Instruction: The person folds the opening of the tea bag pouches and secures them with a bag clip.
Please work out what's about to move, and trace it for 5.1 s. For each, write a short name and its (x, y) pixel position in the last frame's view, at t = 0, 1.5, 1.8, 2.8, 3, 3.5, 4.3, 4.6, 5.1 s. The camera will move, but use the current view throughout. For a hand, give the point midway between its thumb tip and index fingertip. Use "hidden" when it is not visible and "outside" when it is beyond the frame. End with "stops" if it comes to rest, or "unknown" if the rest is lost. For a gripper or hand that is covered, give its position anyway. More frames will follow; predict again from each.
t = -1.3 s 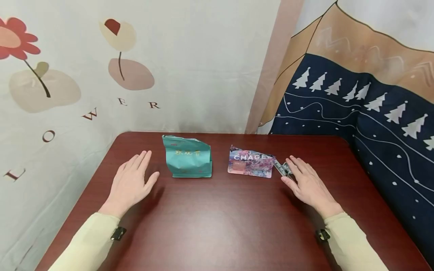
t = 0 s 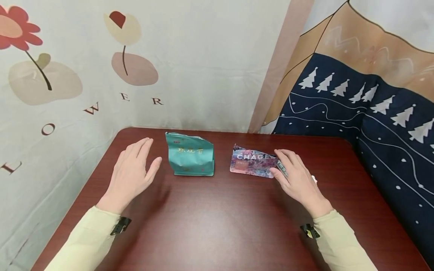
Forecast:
left hand: (149, 150) (182, 139) (185, 139) (189, 139) stops
right hand: (268, 161) (223, 156) (217, 154) (206, 149) (205, 147) (201, 144) stops

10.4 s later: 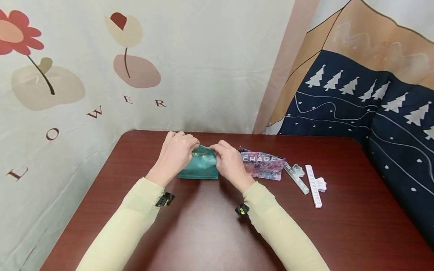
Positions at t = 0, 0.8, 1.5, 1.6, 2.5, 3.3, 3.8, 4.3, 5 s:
right hand: (206, 150) (202, 151) (211, 152) (214, 153) (273, 149) (293, 158) (294, 167) (294, 171) (293, 173)

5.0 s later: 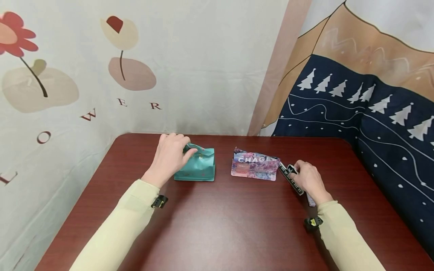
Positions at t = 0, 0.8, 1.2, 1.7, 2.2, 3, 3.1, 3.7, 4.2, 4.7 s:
black-and-white piano-key bag clip: (292, 178) (294, 169) (294, 164) (287, 159) (268, 162) (244, 161) (242, 161) (231, 158) stops
left hand: (185, 151) (185, 151) (185, 150) (186, 150) (185, 150) (194, 150) (195, 151) (199, 152) stops
right hand: (288, 173) (292, 167) (295, 161) (288, 153) (267, 159) (243, 162) (241, 161) (230, 159) stops

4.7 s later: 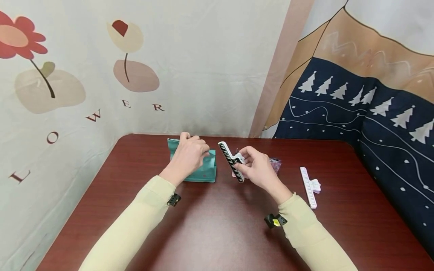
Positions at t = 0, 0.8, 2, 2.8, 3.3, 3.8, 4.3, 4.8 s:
black-and-white piano-key bag clip: (232, 160) (231, 161) (227, 158) (221, 157) (220, 154) (219, 153) stops
left hand: (201, 154) (192, 153) (189, 154) (189, 154) (188, 154) (189, 156) (189, 156) (190, 152)
right hand: (231, 162) (230, 161) (225, 159) (219, 159) (217, 156) stops

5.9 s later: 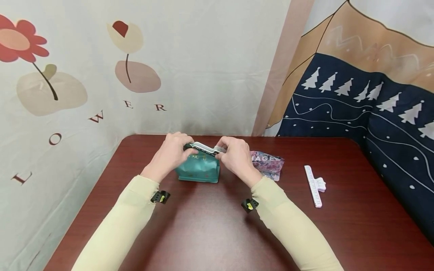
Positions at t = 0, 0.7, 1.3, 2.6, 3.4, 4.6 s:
black-and-white piano-key bag clip: (212, 151) (211, 151) (207, 149) (205, 148) (203, 146) (201, 147)
left hand: (191, 151) (184, 149) stops
right hand: (210, 152) (209, 152) (205, 151) (203, 149) stops

